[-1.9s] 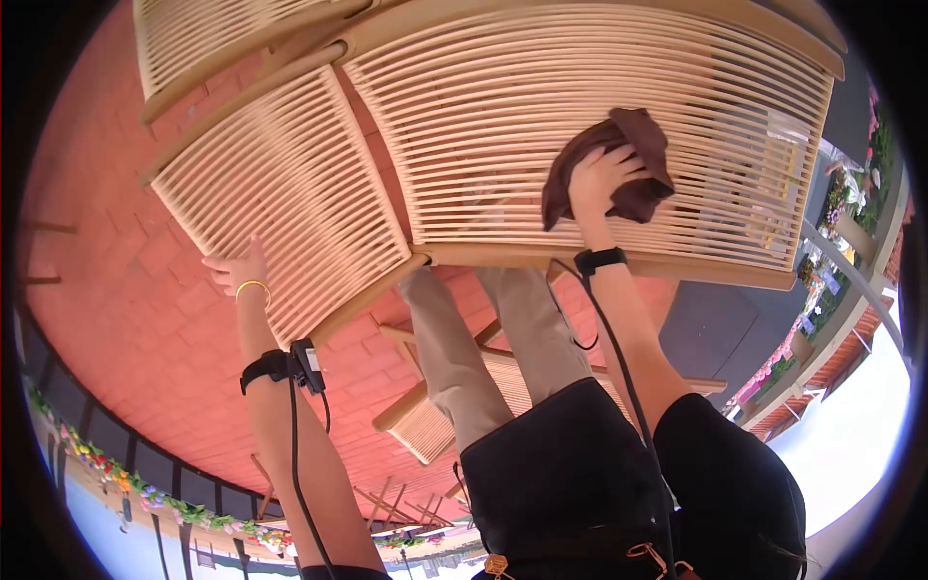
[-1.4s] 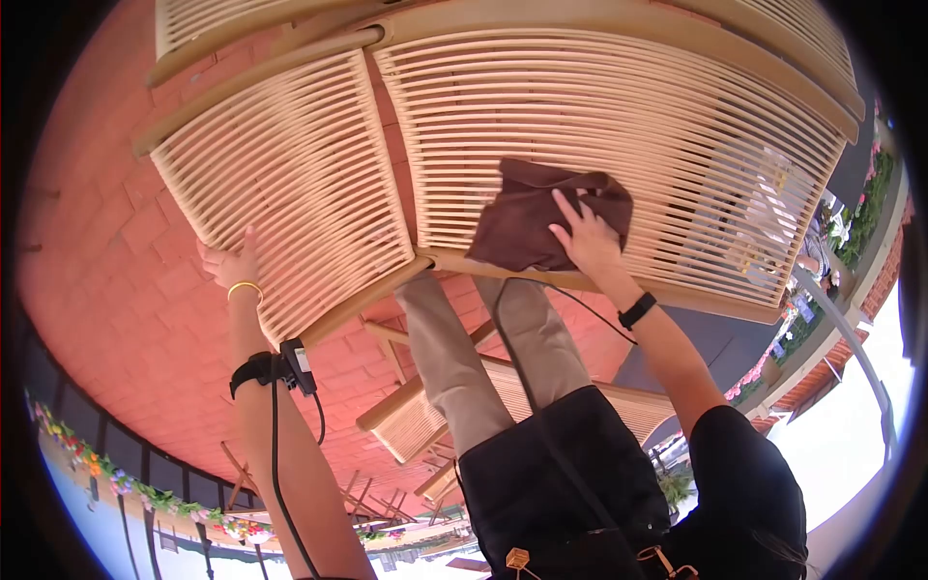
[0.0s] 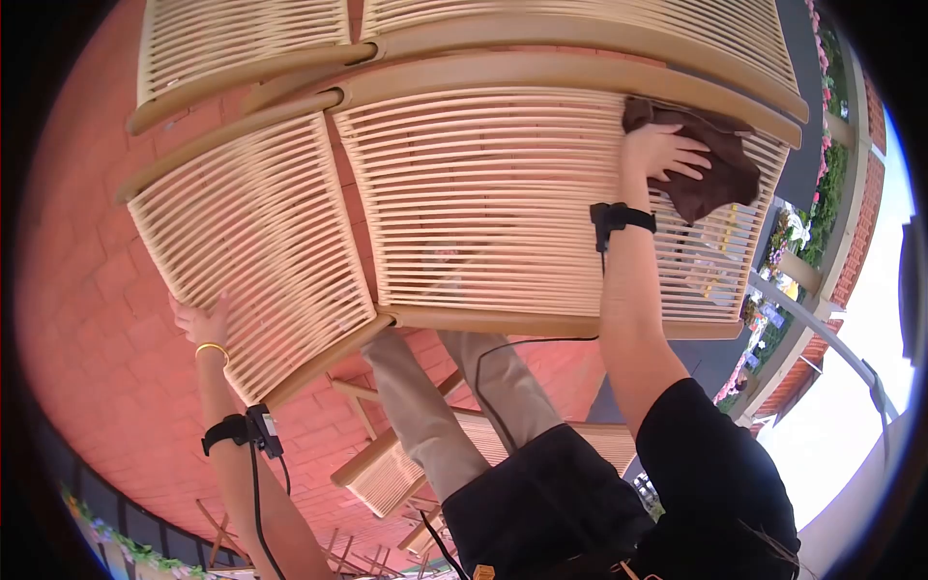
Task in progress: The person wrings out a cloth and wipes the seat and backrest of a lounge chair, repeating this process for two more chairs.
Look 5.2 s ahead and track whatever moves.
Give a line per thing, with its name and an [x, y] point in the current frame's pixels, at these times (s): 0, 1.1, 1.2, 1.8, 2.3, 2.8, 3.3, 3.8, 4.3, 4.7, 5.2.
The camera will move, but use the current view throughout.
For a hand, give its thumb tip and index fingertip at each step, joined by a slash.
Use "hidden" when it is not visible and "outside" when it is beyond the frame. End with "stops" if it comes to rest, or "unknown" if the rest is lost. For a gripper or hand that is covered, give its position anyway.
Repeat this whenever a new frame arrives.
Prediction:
dark brown cloth: [696, 157] [764, 134] [750, 136] [480, 76] [244, 148] [253, 233] [294, 200] [276, 164] [273, 269] [255, 350] [310, 357]
left hand: [223, 291]/[168, 294] [217, 294]/[165, 295] [217, 293]/[164, 294] [216, 293]/[168, 293] [219, 297]/[175, 286] [223, 295]/[178, 285] [221, 294]/[176, 282] [220, 294]/[177, 282] [204, 283]/[182, 278] [202, 283]/[175, 279] [204, 285]/[175, 283]
right hand: [676, 124]/[704, 151] [741, 105]/[773, 122] [687, 89]/[726, 93] [497, 113]/[499, 110] [205, 183]/[214, 142] [311, 181]/[324, 154] [271, 261]/[280, 216] [261, 203]/[257, 152] [296, 331]/[276, 295] [260, 425]/[238, 397] [296, 419]/[278, 381]

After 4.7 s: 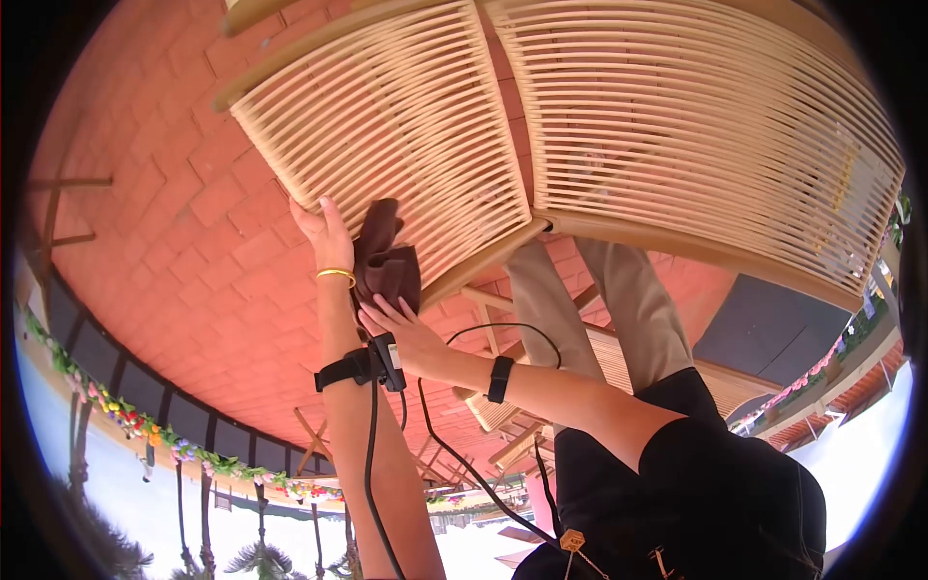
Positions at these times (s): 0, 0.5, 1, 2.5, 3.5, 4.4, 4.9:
dark brown cloth: [386, 261] [449, 268] [568, 400] hidden hidden hidden hidden
left hand: [324, 192]/[287, 193] [327, 194]/[288, 197] [538, 433]/[534, 332] unknown
right hand: [386, 343]/[364, 314] [427, 335]/[411, 294] [605, 419]/[550, 419] unknown

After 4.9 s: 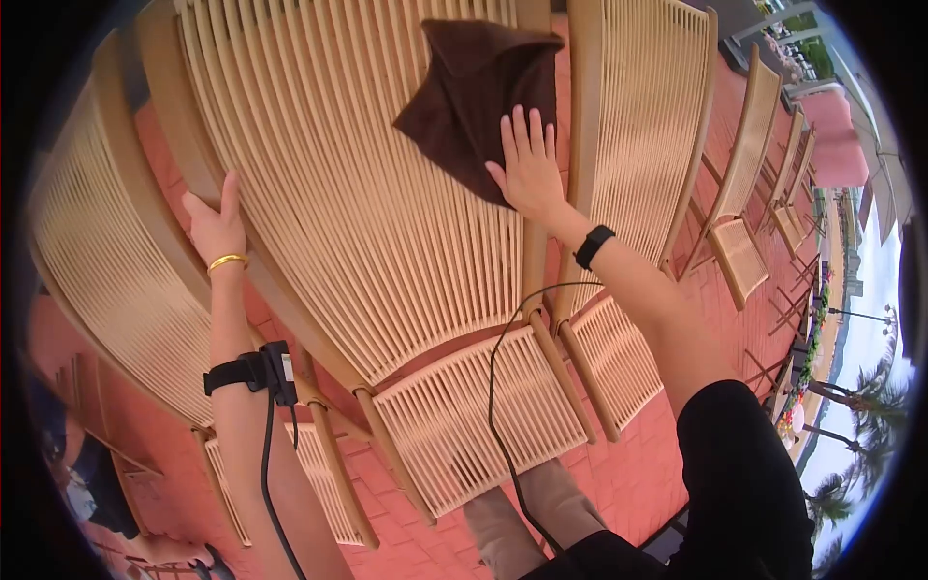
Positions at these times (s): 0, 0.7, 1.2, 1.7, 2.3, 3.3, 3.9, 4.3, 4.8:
dark brown cloth: [478, 101] [439, 4] [495, 282] [313, 75] hidden [220, 112] [290, 258] [367, 375] [340, 224]
right hand: [492, 169]/[507, 125] outside [508, 284]/[499, 272] [307, 115]/[293, 72] unknown

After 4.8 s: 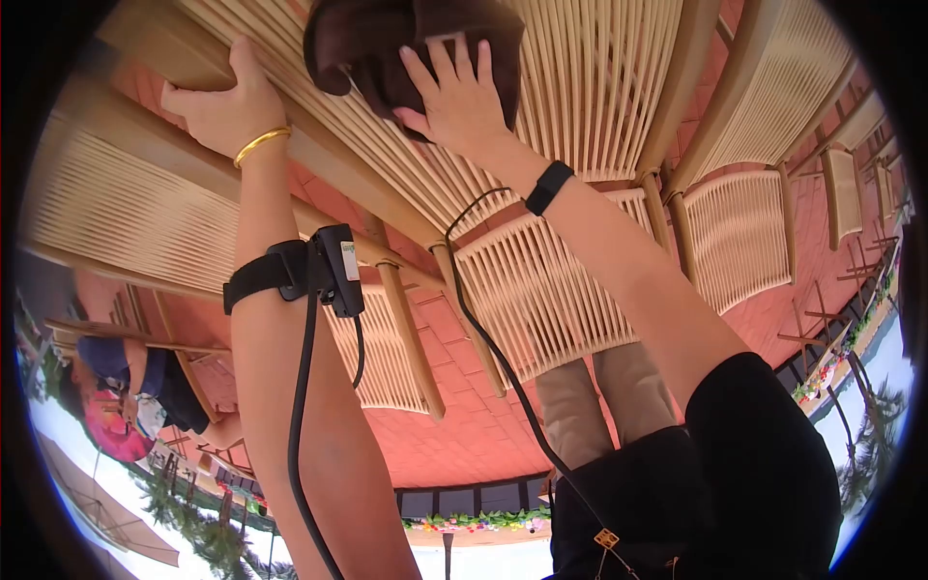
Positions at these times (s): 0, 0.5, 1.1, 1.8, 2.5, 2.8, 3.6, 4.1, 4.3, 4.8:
dark brown cloth: [413, 55] [529, 75] [564, 189] [620, 132] [635, 290] [618, 264] [638, 289] [593, 324] [563, 232] [524, 292]
left hand: [249, 33]/[180, 74] [248, 37]/[181, 77] [246, 39]/[181, 82] [248, 40]/[178, 86] [228, 44]/[162, 93] [218, 39]/[161, 82] unknown
right hand: [399, 112]/[402, 54] [499, 99]/[522, 56] [550, 211]/[562, 179] [617, 154]/[625, 137] [620, 313]/[631, 297] [606, 293]/[611, 277] [635, 329]/[630, 311] [592, 368]/[584, 352] [547, 266]/[548, 241] [521, 332]/[512, 312]

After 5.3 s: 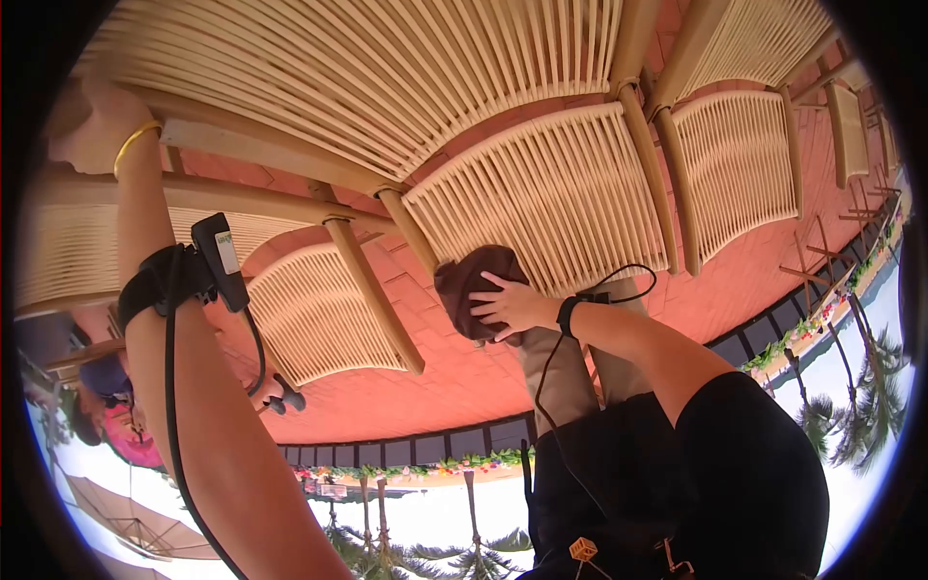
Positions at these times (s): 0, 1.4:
dark brown cloth: [481, 291] [828, 481]
left hand: [99, 59]/[61, 133] [819, 502]/[844, 491]
right hand: [497, 342]/[483, 321] [826, 472]/[837, 446]

